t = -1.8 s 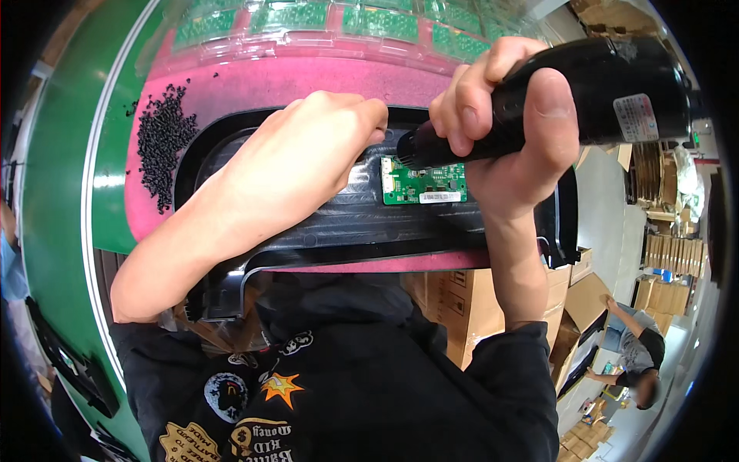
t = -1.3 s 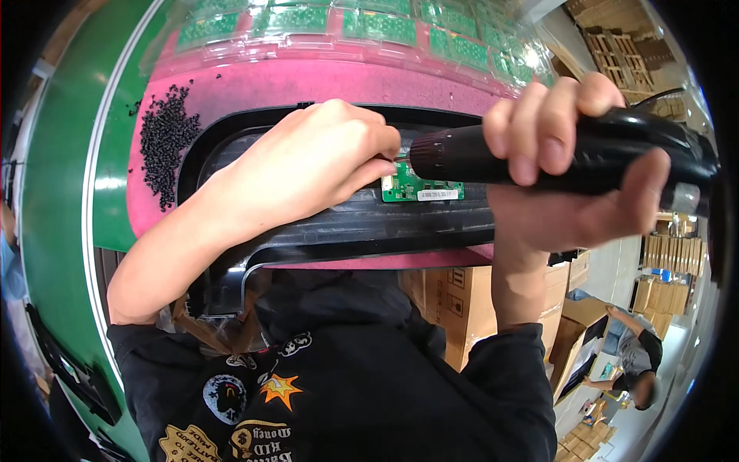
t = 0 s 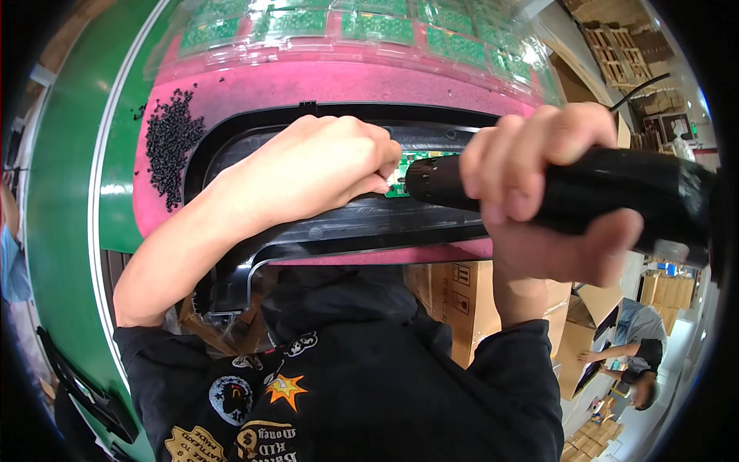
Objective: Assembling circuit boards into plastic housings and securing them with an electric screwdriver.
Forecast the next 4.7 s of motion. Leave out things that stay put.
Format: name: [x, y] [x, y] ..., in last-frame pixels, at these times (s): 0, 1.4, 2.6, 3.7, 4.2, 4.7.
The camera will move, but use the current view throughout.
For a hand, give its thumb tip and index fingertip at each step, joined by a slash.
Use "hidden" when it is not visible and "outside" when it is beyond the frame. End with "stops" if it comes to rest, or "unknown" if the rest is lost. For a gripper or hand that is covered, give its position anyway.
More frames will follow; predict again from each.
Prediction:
black electric screwdriver: [572, 191] [593, 172] [577, 215] [596, 140] [640, 196] [582, 180]
black plastic housing with circuit board: [375, 199] [375, 199] [375, 199] [375, 199] [378, 174] [130, 14]
left hand: [373, 185]/[379, 163] [378, 184]/[395, 144] [407, 187]/[411, 174] [380, 126]/[391, 111] [260, 131]/[251, 112] [36, 236]/[24, 215]
right hand: [649, 243]/[550, 128] [622, 165]/[571, 130] [672, 307]/[655, 199] [578, 130]/[544, 111] [666, 182]/[627, 150] [591, 151]/[590, 152]

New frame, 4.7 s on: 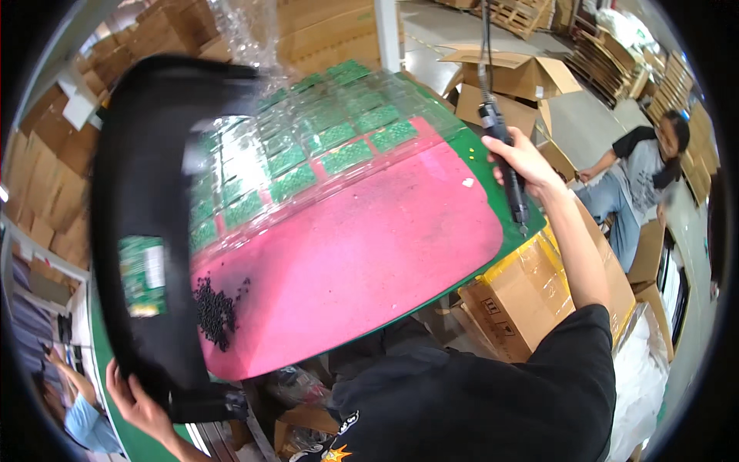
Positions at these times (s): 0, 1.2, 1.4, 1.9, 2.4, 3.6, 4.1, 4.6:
black electric screwdriver: [506, 164] [482, 169] stops
black plastic housing with circuit board: [144, 237] [140, 372] stops
left hand: [128, 376]/[114, 363] [285, 271]/[283, 254] [315, 262]/[316, 255] [322, 267]/[319, 257] [322, 278]/[320, 263] [314, 278]/[306, 254] [300, 287]/[283, 279] [291, 287]/[277, 269]
right hand: [485, 140]/[496, 136] [320, 210]/[310, 169] [321, 234]/[310, 203] [323, 258]/[325, 249] [323, 253]/[317, 226] [348, 235]/[342, 237] [346, 242]/[348, 229] [348, 249]/[350, 228]

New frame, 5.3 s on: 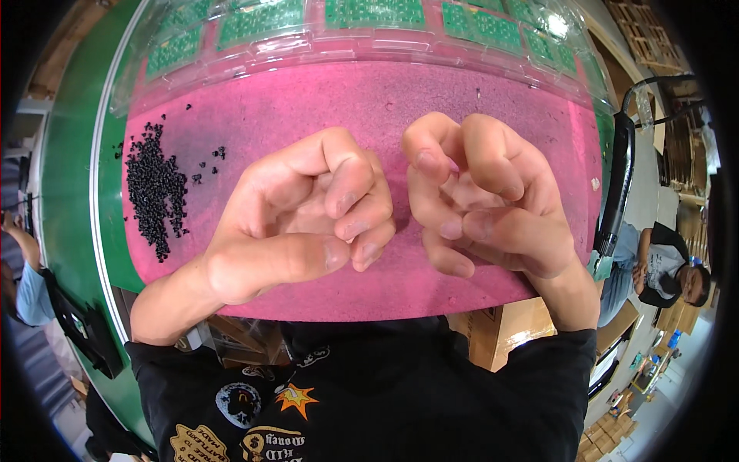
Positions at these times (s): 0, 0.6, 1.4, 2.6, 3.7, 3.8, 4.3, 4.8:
left hand: [331, 258]/[331, 204] [342, 276]/[347, 217] [349, 279]/[364, 220] [331, 277]/[337, 210] [368, 262]/[367, 263] [371, 261]/[368, 261] [371, 257]/[366, 267] [371, 243]/[358, 257]
right hand: [471, 228]/[511, 185] [452, 247]/[501, 212] [467, 242]/[512, 196] [470, 238]/[497, 203] [442, 239]/[473, 255] [449, 249]/[473, 255] [450, 258]/[463, 257] [464, 251]/[480, 251]

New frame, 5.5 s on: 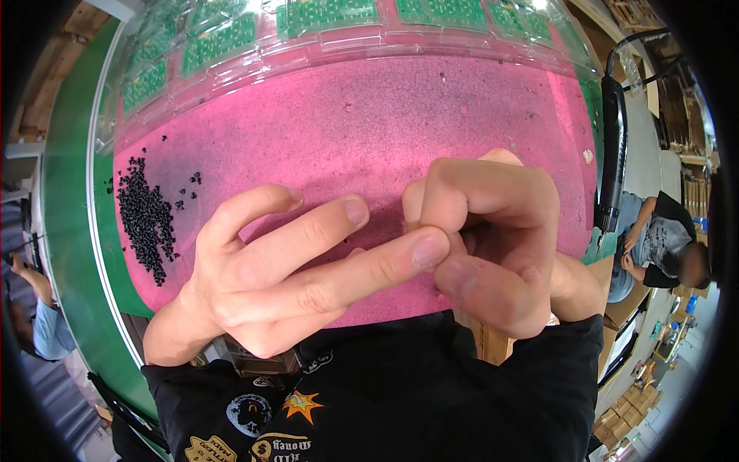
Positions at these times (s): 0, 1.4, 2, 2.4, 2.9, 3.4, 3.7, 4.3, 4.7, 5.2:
left hand: [341, 258]/[353, 258] [355, 258]/[304, 196] [354, 268]/[311, 216] [349, 276]/[313, 222] [345, 275]/[313, 222] [347, 273]/[315, 223] [341, 270]/[315, 220] [349, 273]/[321, 225] [350, 272]/[317, 226] [351, 278]/[318, 229]
right hand: [452, 275]/[458, 263] [390, 262]/[404, 269] [389, 265]/[407, 270] [390, 272]/[407, 274] [388, 274]/[405, 274] [390, 274]/[403, 275] [386, 274]/[404, 276] [390, 270]/[408, 273] [389, 268]/[408, 268] [391, 275]/[408, 275]

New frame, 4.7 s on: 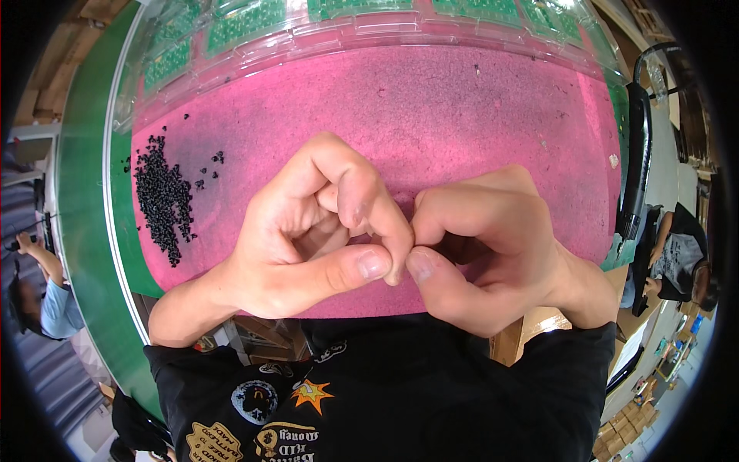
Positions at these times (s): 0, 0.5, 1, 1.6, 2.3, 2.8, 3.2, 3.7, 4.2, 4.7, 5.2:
left hand: [382, 260]/[352, 209] [383, 267]/[353, 213] [379, 265]/[350, 207] [382, 266]/[353, 213] [382, 263]/[356, 215] stops
right hand: [421, 259]/[440, 260] [423, 266]/[440, 266] [424, 265]/[437, 268] [423, 263]/[439, 267] [424, 264]/[443, 266] [424, 260]/[446, 263] [418, 270]/[441, 272] [423, 272]/[443, 274] [416, 268]/[440, 274] [415, 259]/[429, 269] [608, 195]/[596, 206]

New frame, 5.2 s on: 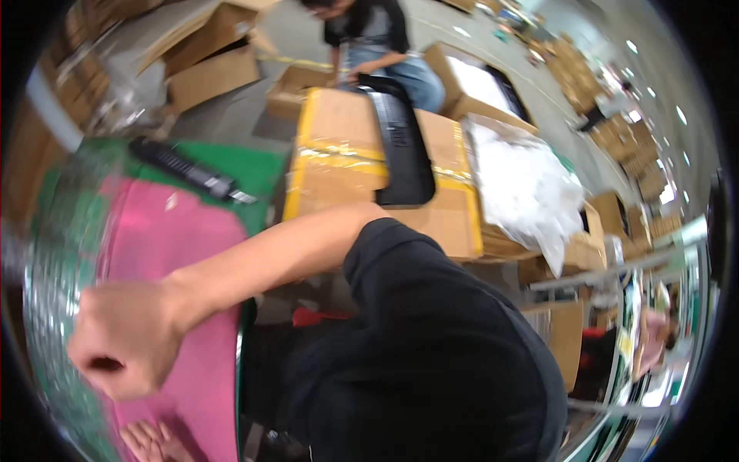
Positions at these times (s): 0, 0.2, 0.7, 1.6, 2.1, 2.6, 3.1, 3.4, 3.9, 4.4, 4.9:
black plastic housing: [398, 141] [398, 141] [396, 144] [334, 74] [209, 368] [175, 418] [183, 415] [184, 403] stops
green circuit board: hidden hidden hidden hidden hidden hidden [45, 187] [40, 191] [79, 400] [158, 388] [168, 385]
left hand: [156, 451]/[127, 427] [142, 442]/[117, 420] [138, 452]/[121, 440] outside outside [164, 451]/[145, 433] [166, 451]/[148, 430] [152, 453]/[140, 454] [132, 449]/[84, 427] [178, 415]/[143, 400] [191, 411]/[157, 397]
right hand: [107, 369]/[117, 364] [243, 85]/[242, 99] [376, 188]/[383, 181] [358, 155]/[366, 153] [237, 331]/[232, 332] [55, 272]/[59, 249] [65, 168]/[47, 179] [51, 177]/[28, 175] unknown

